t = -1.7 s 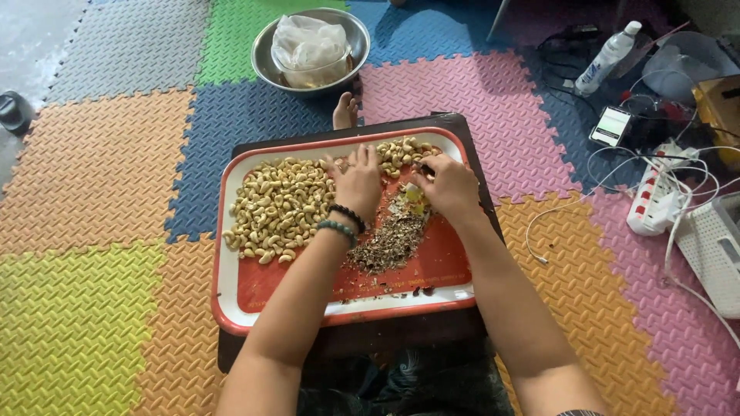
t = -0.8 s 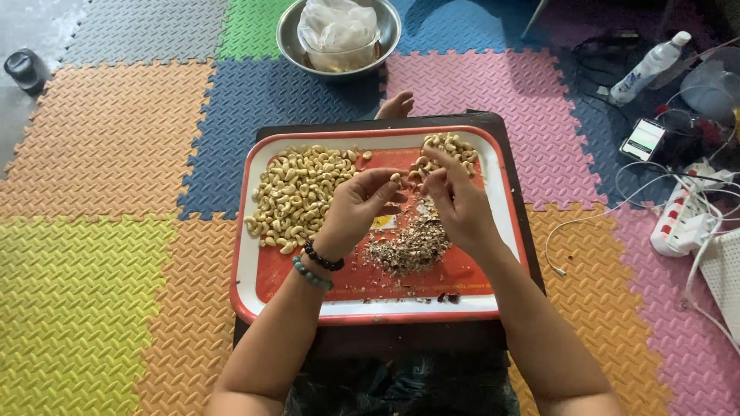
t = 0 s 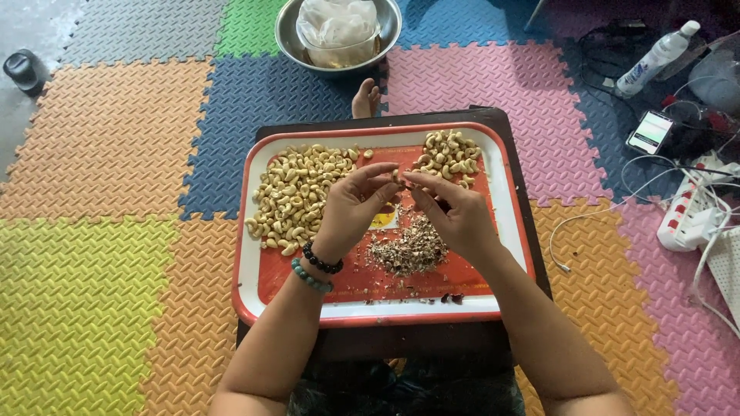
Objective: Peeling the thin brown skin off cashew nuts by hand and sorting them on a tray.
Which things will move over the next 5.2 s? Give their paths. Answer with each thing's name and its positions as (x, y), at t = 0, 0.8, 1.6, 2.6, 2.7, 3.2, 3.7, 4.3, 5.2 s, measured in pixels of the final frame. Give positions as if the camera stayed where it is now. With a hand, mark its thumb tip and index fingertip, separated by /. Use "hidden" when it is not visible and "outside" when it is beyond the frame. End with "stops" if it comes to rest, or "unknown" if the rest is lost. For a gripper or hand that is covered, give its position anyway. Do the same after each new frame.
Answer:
left hand: (393, 186)/(392, 165) (399, 191)/(391, 170) (402, 192)/(393, 172) (404, 197)/(399, 178) (404, 197)/(399, 178) (408, 199)/(401, 179) (407, 196)/(404, 179) (396, 185)/(396, 174) (399, 195)/(397, 179)

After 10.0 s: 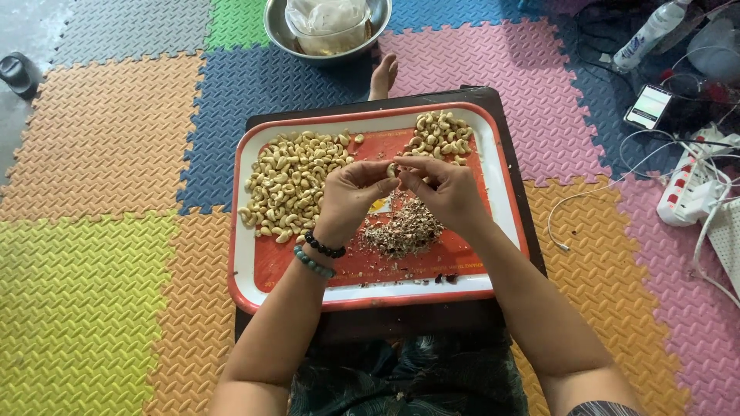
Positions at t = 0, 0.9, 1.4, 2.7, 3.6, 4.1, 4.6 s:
left hand: (402, 181)/(392, 163) (396, 181)/(387, 162) (398, 183)/(390, 164) (376, 161)/(385, 158) (387, 168)/(388, 155) (381, 172)/(388, 164) (379, 165)/(384, 157)
right hand: (402, 172)/(398, 161) (400, 178)/(394, 160) (400, 171)/(394, 161) (396, 182)/(390, 172) (402, 174)/(395, 166) (413, 164)/(409, 139) (398, 178)/(392, 154)

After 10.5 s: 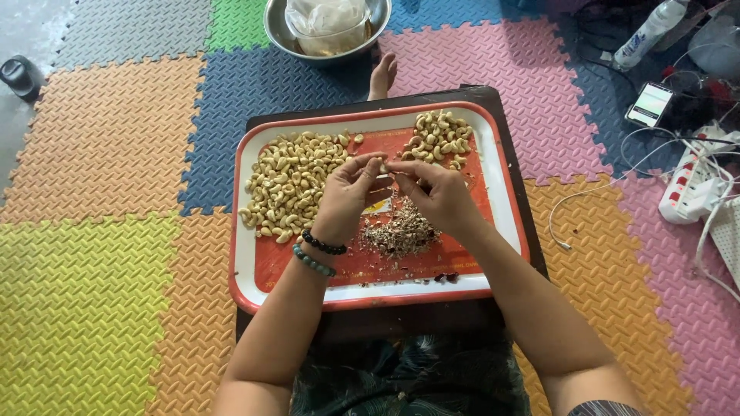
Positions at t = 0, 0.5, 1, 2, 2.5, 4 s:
left hand: (373, 160)/(381, 157) (390, 169)/(391, 156) (392, 174)/(388, 159) (400, 175)/(389, 164) (395, 173)/(390, 162) (393, 185)/(406, 168)
right hand: (397, 176)/(388, 165) (401, 175)/(396, 154) (405, 170)/(393, 156) (405, 168)/(395, 157) (400, 173)/(391, 153) (419, 173)/(409, 146)

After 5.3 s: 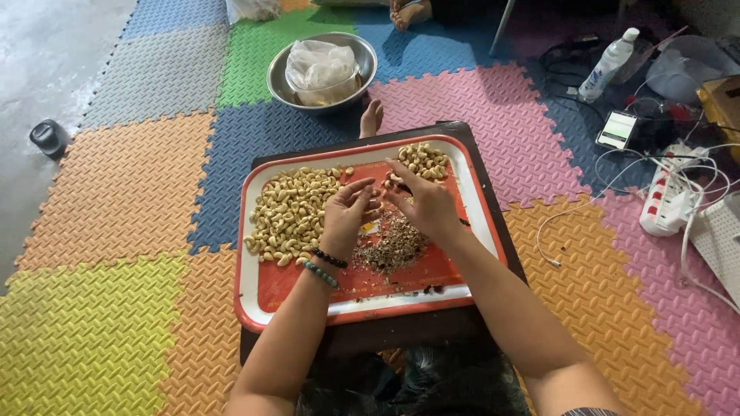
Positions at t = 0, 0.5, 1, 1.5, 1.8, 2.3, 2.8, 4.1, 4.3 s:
right hand: (388, 198)/(389, 162) (400, 202)/(396, 169) (398, 176)/(405, 138) (409, 161)/(408, 132) (408, 168)/(405, 145) (385, 191)/(377, 173) (388, 195)/(377, 187) stops

